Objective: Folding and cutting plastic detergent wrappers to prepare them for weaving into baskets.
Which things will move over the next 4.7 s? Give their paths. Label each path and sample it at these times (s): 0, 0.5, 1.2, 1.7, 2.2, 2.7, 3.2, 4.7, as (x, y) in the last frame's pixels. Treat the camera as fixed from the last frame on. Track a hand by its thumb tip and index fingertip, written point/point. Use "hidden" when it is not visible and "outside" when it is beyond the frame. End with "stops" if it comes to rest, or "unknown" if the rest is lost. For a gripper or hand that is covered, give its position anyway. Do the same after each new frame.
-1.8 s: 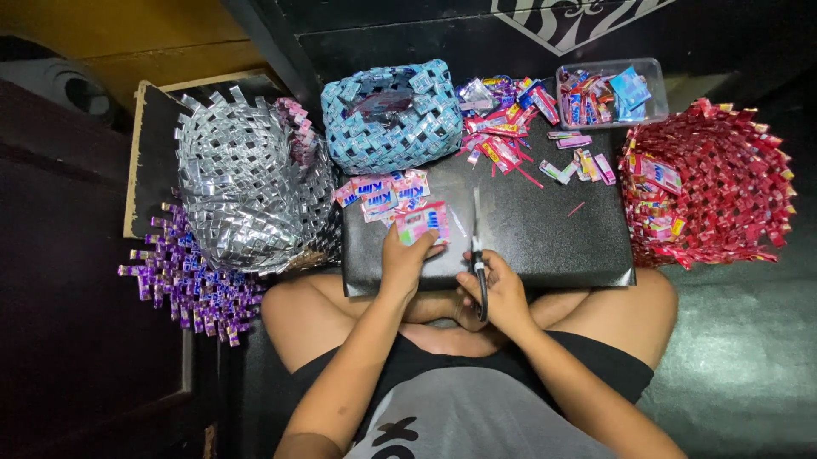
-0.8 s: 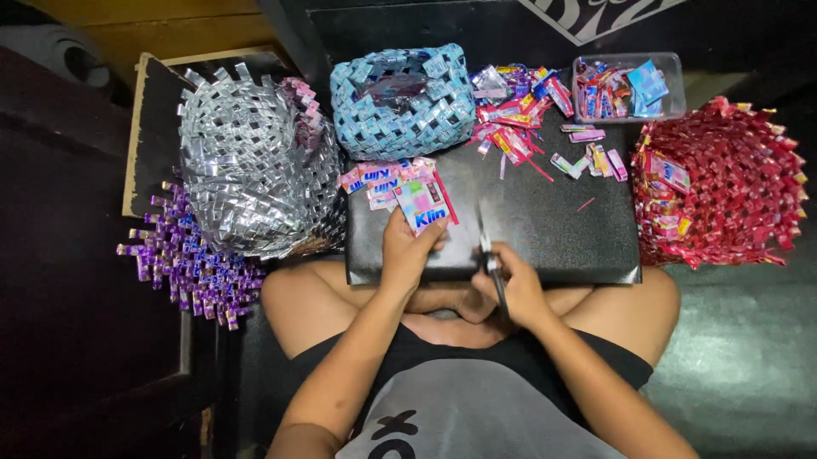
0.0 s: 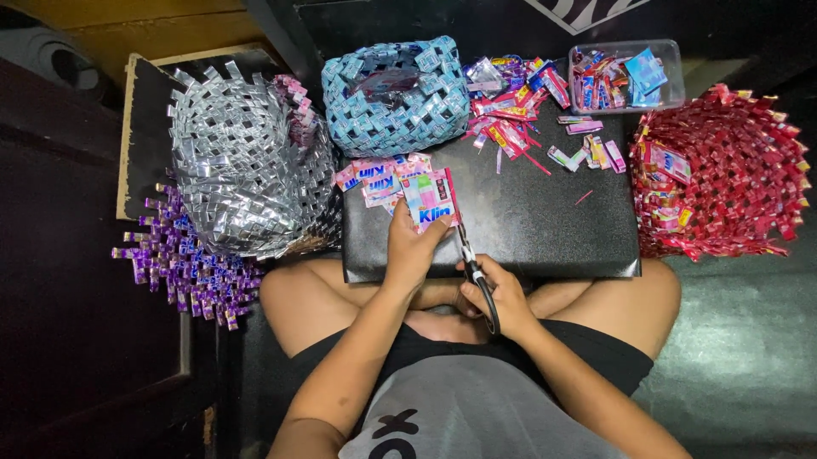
black and white scissors: (471, 265) (471, 265) (473, 264) (475, 263) (475, 263) (477, 258) (513, 230) (521, 201)
small pink Klin wrapper: (429, 200) (430, 201) (435, 205) (441, 208) (441, 210) (446, 215) (444, 221) (464, 241)
left hand: (449, 216)/(429, 201) (448, 218)/(430, 203) (451, 223)/(435, 208) (458, 229)/(442, 212) (458, 231)/(444, 213) (464, 237)/(451, 221) (448, 230)/(448, 236) (477, 256)/(466, 256)
right hand: (460, 287)/(458, 269) (460, 286)/(458, 272) (461, 284)/(460, 270) (463, 283)/(463, 268) (463, 283)/(463, 269) (465, 277)/(465, 264) (495, 247)/(501, 237) (471, 256)/(476, 236)

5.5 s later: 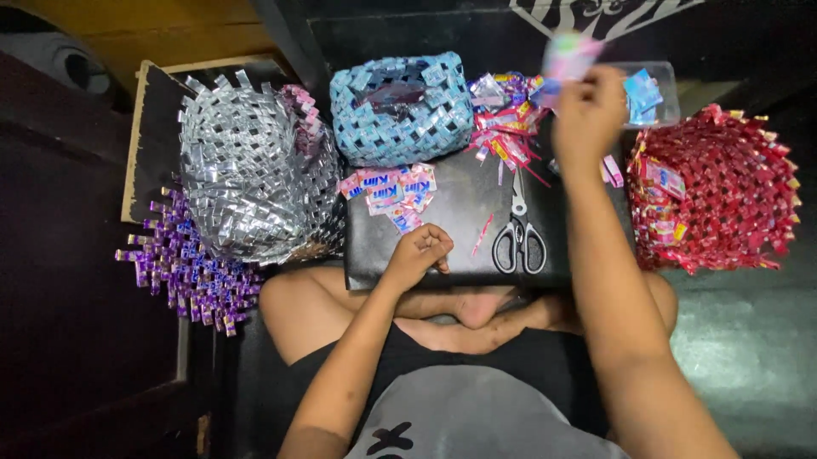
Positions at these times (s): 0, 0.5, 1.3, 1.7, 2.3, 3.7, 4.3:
small pink Klin wrapper: (568, 64) (511, 103) stops
pink Klin wrapper with red edges: hidden hidden (423, 98) (430, 229) (447, 70) (430, 239) (438, 250)
pale pink wrapper with red edges: hidden hidden (451, 102) (469, 244) (404, 244) (457, 207) (457, 207)
left hand: (448, 247)/(447, 245) (455, 248)/(451, 237) (397, 106)/(392, 107) (419, 243)/(408, 223) (382, 261)/(384, 252) (426, 248)/(413, 241) (433, 261)/(432, 251)
right hand: (581, 90)/(580, 76) (490, 242)/(502, 225) (508, 242)/(513, 232) (465, 244)/(470, 240) (467, 87)/(501, 47) (475, 216)/(458, 208) (451, 254)/(464, 242)

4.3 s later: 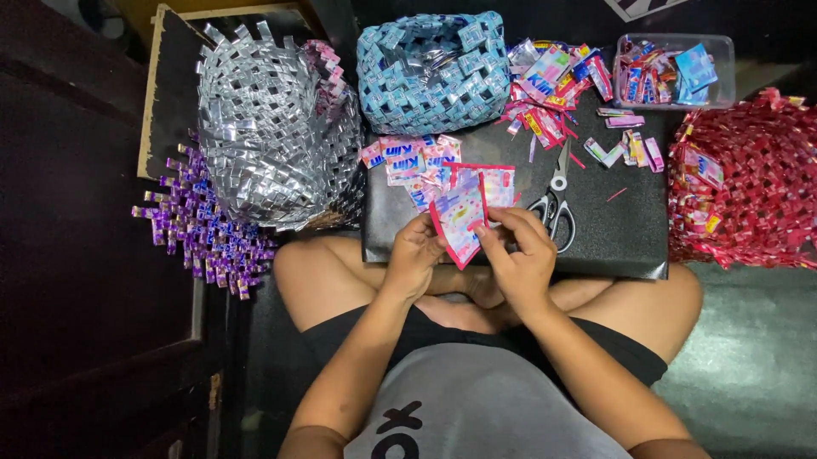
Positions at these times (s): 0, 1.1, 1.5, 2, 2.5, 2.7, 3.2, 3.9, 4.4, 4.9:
black and white scissors: (555, 200) (555, 200) (555, 200) (556, 194) (554, 222) (568, 244) (518, 269) (519, 264) (517, 262) (515, 257)
pink Klin wrapper with red edges: (460, 223) (403, 205) (410, 212) (436, 187) (413, 199) (426, 196) (454, 200) (459, 203) stops
pink Klin wrapper with red edges: hidden (430, 270) (464, 255) (498, 241) (502, 173) (515, 168) (543, 185) (543, 193) (545, 199) (533, 199)
left hand: (454, 234)/(452, 224) (393, 205)/(394, 198) (437, 219)/(443, 217) (462, 216)/(460, 206) (466, 201)/(464, 206) (483, 199)/(478, 200) (505, 213)/(489, 204) (509, 216)/(489, 207) stops
right hand: (473, 227)/(486, 215) (449, 258)/(450, 256) (549, 208)/(568, 182) (529, 227)/(560, 203) (576, 249)/(567, 234) (547, 294)/(550, 247) (498, 292)/(498, 264) (498, 285)/(504, 260) (497, 280)/(502, 261) (496, 272)/(501, 258)

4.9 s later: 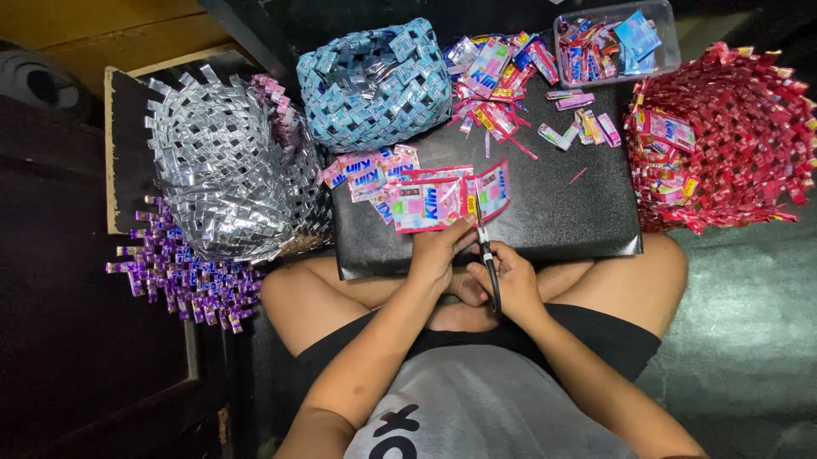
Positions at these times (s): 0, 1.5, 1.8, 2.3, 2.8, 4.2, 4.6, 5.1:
black and white scissors: (486, 250) (477, 265) (481, 264) (483, 256) (482, 255) (505, 162) (477, 110) (546, 150)
pink Klin wrapper with red edges: (428, 204) (408, 203) (427, 189) (434, 195) (438, 196) (402, 188) (396, 202) (459, 175)
pink Klin wrapper with red edges: (492, 191) (500, 207) stops
left hand: (476, 217)/(457, 208) (437, 212)/(434, 214) (449, 204)/(446, 206) (462, 211)/(452, 206) (466, 211)/(457, 208) (424, 209)/(422, 205) (403, 220)/(408, 235) (464, 206)/(454, 199)
right hand: (471, 267)/(475, 253) (461, 293)/(464, 263) (466, 293)/(470, 265) (469, 276)/(471, 256) (467, 274)/(467, 256) (481, 178)/(491, 167) (457, 143)/(471, 118) (500, 174)/(528, 150)

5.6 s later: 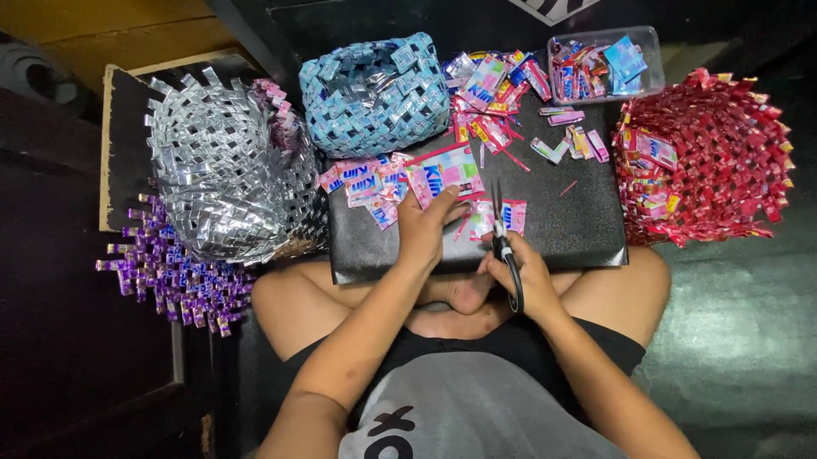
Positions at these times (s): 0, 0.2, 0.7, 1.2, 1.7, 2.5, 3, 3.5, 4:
black and white scissors: (503, 245) (494, 239) (491, 233) (492, 231) (490, 230) (533, 213) (529, 214) (478, 260) (476, 259)
pink Klin wrapper with red edges: (444, 175) (448, 177) (446, 178) (448, 183) (448, 185) (465, 222) (443, 223) (425, 195) (429, 196)
left hand: (455, 188)/(446, 185) (458, 192)/(449, 186) (458, 191)/(449, 185) (460, 197)/(450, 191) (459, 200)/(449, 190) (467, 237)/(455, 236) (464, 237)/(456, 231) (447, 209)/(427, 193) (454, 211)/(431, 192)
right hand: (486, 262)/(484, 239) (482, 266)/(479, 245) (478, 260)/(477, 244) (478, 254)/(479, 237) (476, 255)/(479, 243) (489, 238)/(511, 206) (479, 233)/(508, 208) (467, 291)/(463, 267) (464, 287)/(461, 269)

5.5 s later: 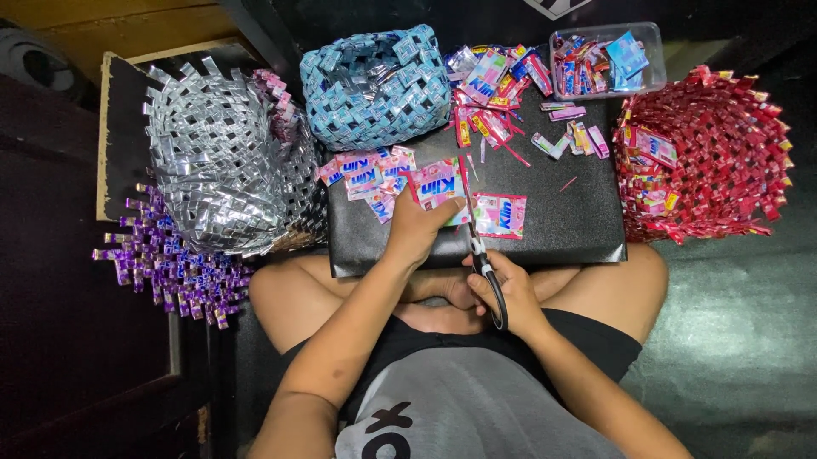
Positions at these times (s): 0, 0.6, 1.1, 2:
pink Klin wrapper with red edges: (439, 189) (441, 191) (445, 194) (456, 203)
left hand: (461, 206)/(442, 186) (466, 209)/(445, 188) (467, 212)/(448, 190) (475, 224)/(458, 201)

